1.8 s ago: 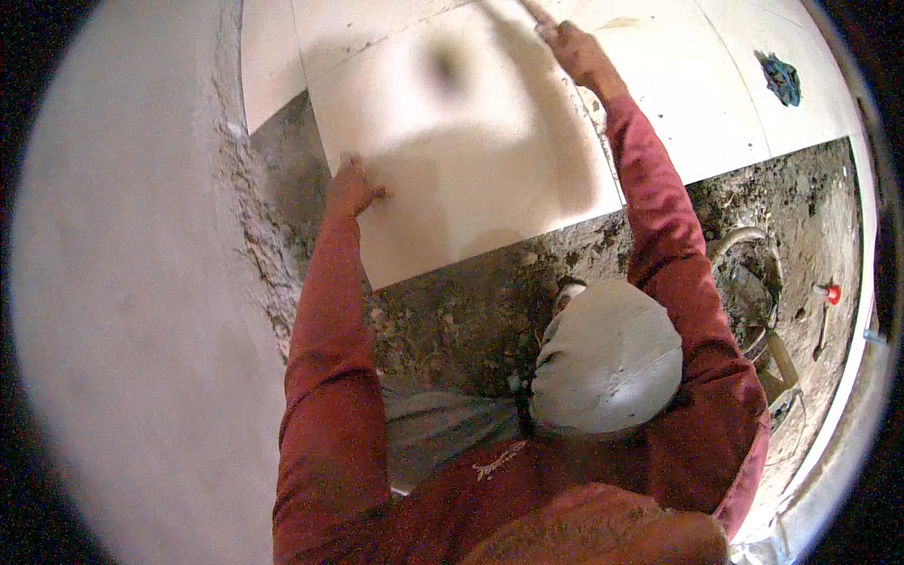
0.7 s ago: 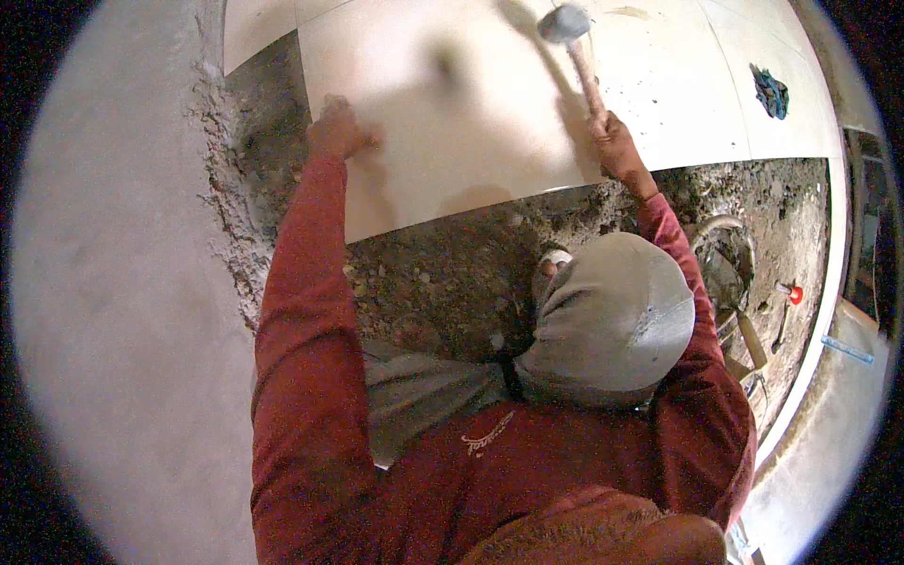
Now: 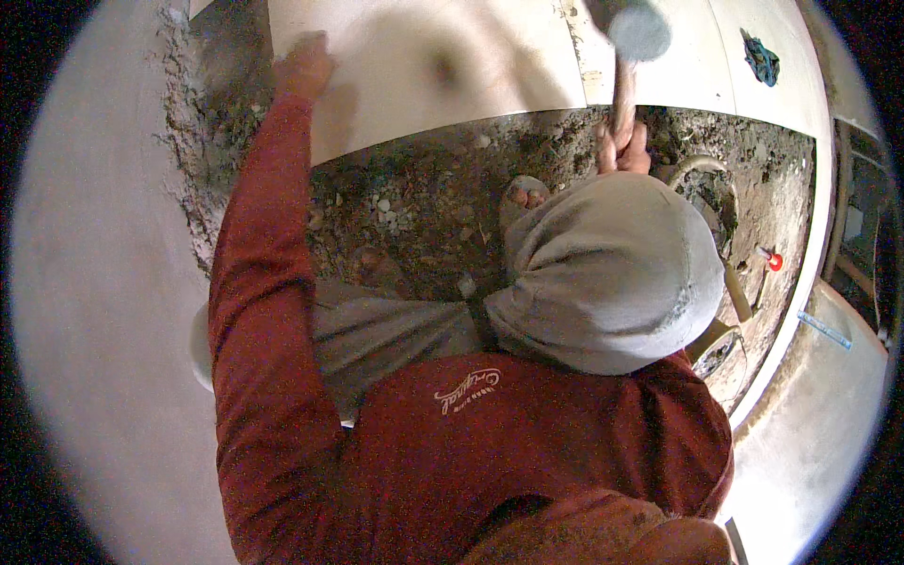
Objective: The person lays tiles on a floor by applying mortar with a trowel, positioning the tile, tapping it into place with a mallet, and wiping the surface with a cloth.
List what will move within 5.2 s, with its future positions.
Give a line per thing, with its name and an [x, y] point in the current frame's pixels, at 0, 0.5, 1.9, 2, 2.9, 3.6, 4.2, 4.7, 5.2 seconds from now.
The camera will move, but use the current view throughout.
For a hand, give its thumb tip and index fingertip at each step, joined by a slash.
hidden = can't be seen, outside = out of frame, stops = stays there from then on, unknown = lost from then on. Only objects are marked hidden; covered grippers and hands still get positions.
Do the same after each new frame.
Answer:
rubber mallet with wooden handle: [629, 73] [541, 91] [503, 56] [452, 92] [373, 111] [369, 120] [521, 55] [587, 18] [578, 32]
left hand: [340, 62]/[322, 33] [405, 99]/[374, 41] [323, 105]/[313, 47] [326, 104]/[319, 46] [324, 84]/[321, 48] [318, 98]/[314, 53] [353, 100]/[334, 55] [442, 70]/[404, 20] [459, 68]/[420, 18]
right hand: [601, 127]/[612, 133] [560, 138]/[575, 141] [503, 130]/[509, 114] [483, 129]/[488, 113] [430, 149]/[441, 130] [427, 149]/[427, 129] [546, 134]/[546, 130] [590, 85]/[592, 91] [586, 81]/[596, 78]

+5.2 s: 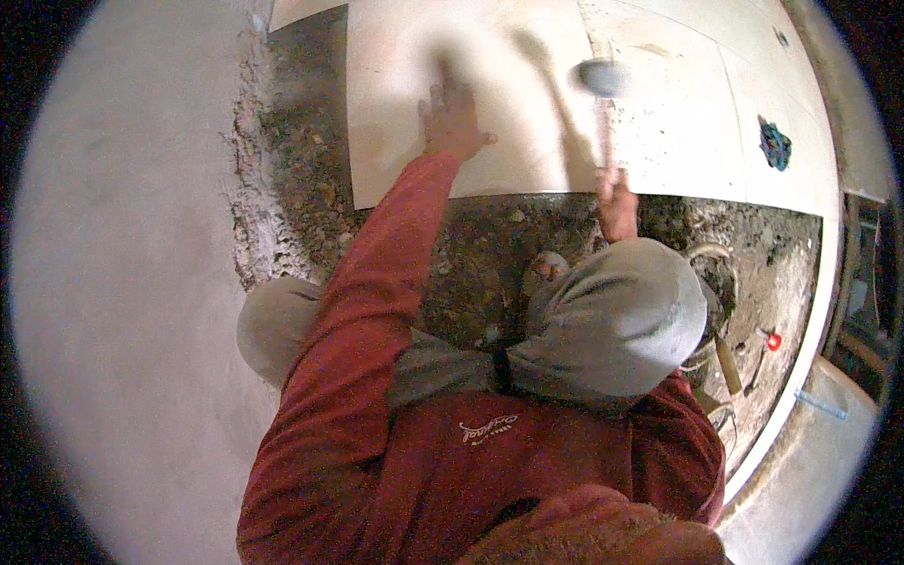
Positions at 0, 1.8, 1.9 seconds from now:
rubber mallet with wooden handle: [605, 116] [679, 102] [693, 104]
left hand: [494, 137]/[465, 84] [404, 151]/[409, 90] [405, 149]/[410, 91]
right hand: [607, 163]/[616, 160] [667, 126]/[669, 142] [679, 127]/[691, 141]

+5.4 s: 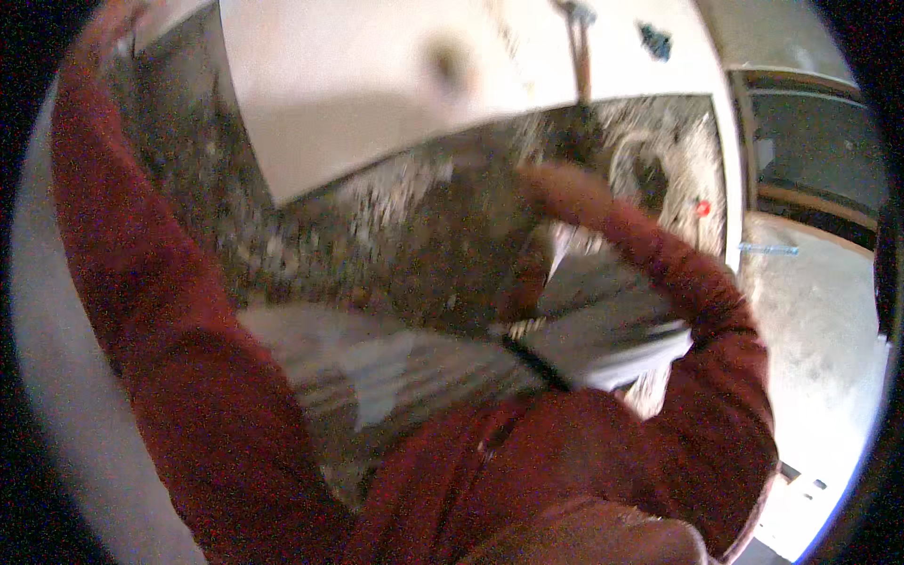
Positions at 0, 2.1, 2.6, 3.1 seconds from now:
right hand: [525, 193]/[527, 178] [407, 222]/[398, 197] [504, 209]/[505, 192] [344, 269]/[350, 267]

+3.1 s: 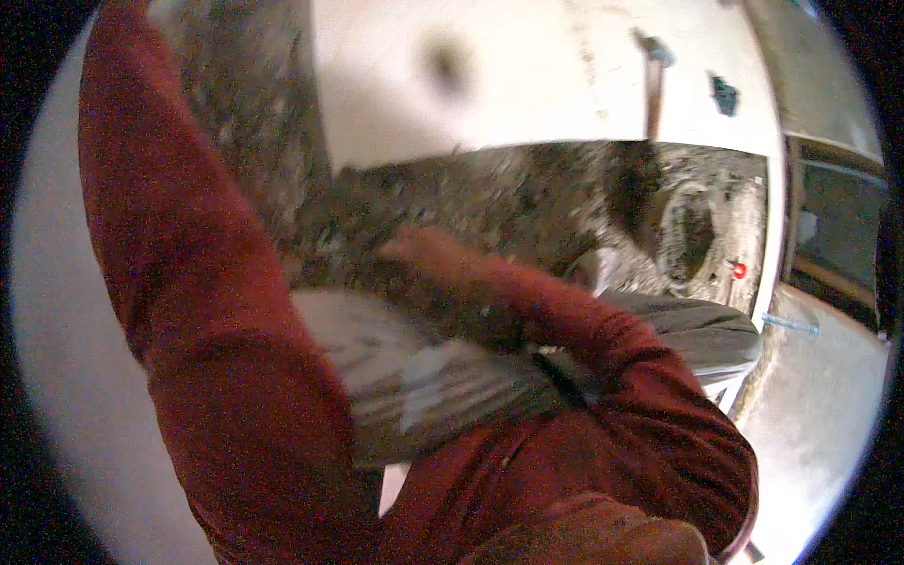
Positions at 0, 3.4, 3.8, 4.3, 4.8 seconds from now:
metal trowel with wooden handle: hidden [354, 128] [349, 129] [344, 153] [337, 151]
right hand: [389, 254]/[394, 253] [421, 135]/[407, 117] [405, 175]/[413, 166] [360, 217]/[380, 200] [344, 209]/[360, 199]

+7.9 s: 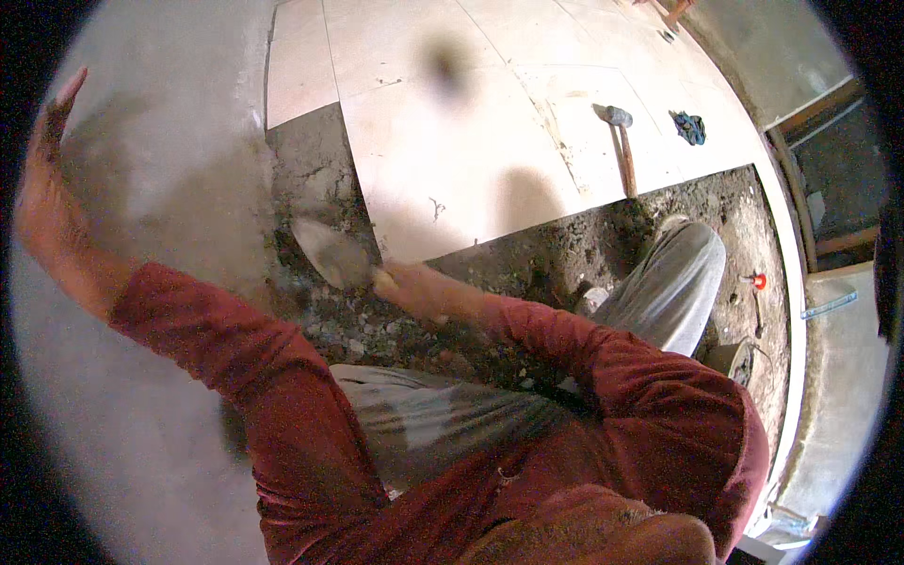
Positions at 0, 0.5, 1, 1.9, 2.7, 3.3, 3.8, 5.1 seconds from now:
metal trowel with wooden handle: [339, 258] [339, 236] [697, 150] hidden hidden hidden hidden hidden
crumpled blue cloth: [688, 127] [688, 127] [688, 127] [688, 127] [688, 127] [527, 42] [332, 66] [544, 77]
right hand: [374, 291]/[378, 275] [358, 263]/[362, 243] [728, 203]/[732, 195] [677, 149]/[690, 138] [651, 114]/[649, 109] [533, 54]/[540, 48] [314, 103]/[314, 99] [521, 116]/[524, 93]

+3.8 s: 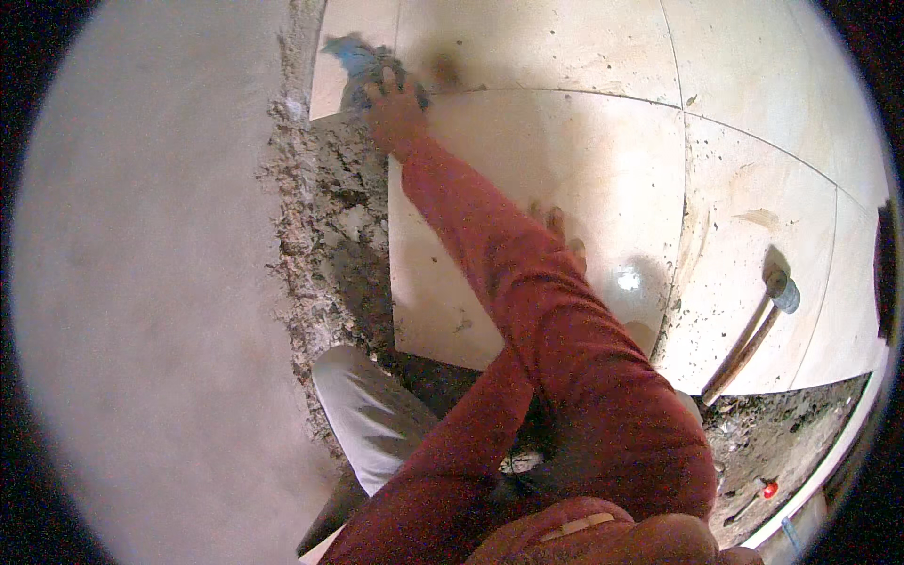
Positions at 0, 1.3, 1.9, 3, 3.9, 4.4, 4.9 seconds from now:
rubber mallet with wooden handle: [756, 332] [756, 332] [756, 332] [756, 332] [729, 404] [661, 523] [578, 410]
crumpled blue cloth: [370, 73] [707, 260] [691, 446] [667, 438] hidden hidden hidden
right hand: [368, 103]/[372, 90] [660, 240]/[688, 205] [748, 391]/[755, 365] [696, 357]/[707, 324] [718, 412]/[727, 400] [628, 534]/[652, 513] [523, 446]/[536, 431]

